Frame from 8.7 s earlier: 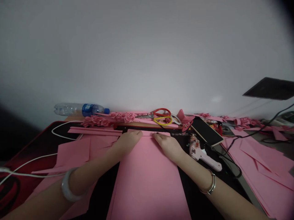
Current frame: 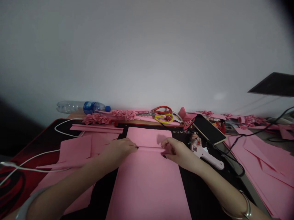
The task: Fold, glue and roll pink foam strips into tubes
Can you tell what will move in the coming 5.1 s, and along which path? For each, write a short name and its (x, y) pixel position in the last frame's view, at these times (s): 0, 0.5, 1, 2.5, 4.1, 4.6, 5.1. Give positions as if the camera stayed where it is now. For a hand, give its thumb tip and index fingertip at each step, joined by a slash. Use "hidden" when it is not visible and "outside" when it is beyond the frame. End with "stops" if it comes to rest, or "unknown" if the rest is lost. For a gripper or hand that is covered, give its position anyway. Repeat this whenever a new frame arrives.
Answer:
left hand: (129, 150)/(135, 157) (128, 153)/(135, 160) (127, 149)/(137, 149) (125, 154)/(132, 158) unknown
right hand: (167, 153)/(163, 149) (171, 154)/(169, 156) (169, 149)/(166, 150) (169, 155)/(166, 159) (173, 163)/(170, 165) (175, 167)/(173, 169) (174, 169)/(169, 166)

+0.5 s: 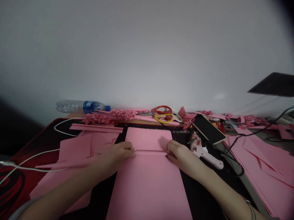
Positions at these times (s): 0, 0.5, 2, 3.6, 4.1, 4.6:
pink foam sheet: (149, 175) (148, 169) (147, 171) (148, 175) stops
left hand: (128, 153)/(134, 159) (127, 149)/(137, 149) (125, 154)/(132, 158) unknown
right hand: (170, 154)/(169, 156) (169, 149)/(166, 150) (169, 155)/(165, 159) (172, 163)/(169, 164) (175, 167)/(173, 168) (174, 168)/(169, 166)

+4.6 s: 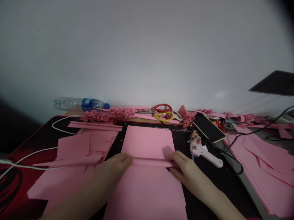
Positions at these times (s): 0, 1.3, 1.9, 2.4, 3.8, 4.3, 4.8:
pink foam sheet: (147, 174) (147, 174) (148, 156) (148, 157) (148, 167) (149, 146) (150, 146)
left hand: (116, 167)/(132, 164) (112, 169)/(128, 164) (125, 145)/(133, 143) (125, 149)/(134, 150) unknown
right hand: (174, 167)/(169, 164) (172, 164)/(165, 163) (173, 152)/(164, 149) (172, 154)/(166, 156) (170, 168)/(163, 168) (167, 147)/(162, 146) (169, 147)/(162, 148)

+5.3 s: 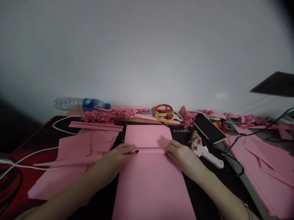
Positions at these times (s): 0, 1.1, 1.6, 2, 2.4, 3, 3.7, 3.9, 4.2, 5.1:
pink foam sheet: (151, 150) (151, 147) (147, 148) (144, 149) stops
pale pink hot glue gun: (204, 152) (204, 152) (201, 149) (206, 151) (192, 138) (170, 132) (170, 131) (170, 131) (170, 134) (168, 145)
left hand: (130, 155)/(140, 156) (149, 149)/(159, 144) unknown
right hand: (169, 150)/(165, 154) (169, 139)/(164, 137) (205, 155)/(203, 140) (209, 159)/(209, 150) (185, 143)/(190, 152) (167, 137)/(170, 146) (166, 135)/(172, 144) (166, 136)/(172, 145) (166, 138)/(171, 149) (165, 152)/(172, 163)

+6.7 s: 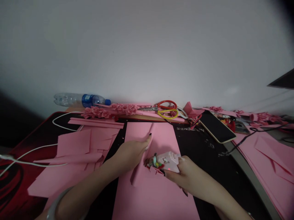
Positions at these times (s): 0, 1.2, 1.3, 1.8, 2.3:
pale pink hot glue gun: (166, 163) (162, 173) stops
right hand: (167, 171)/(173, 178) (167, 186)/(163, 188) (168, 183)/(162, 185) unknown

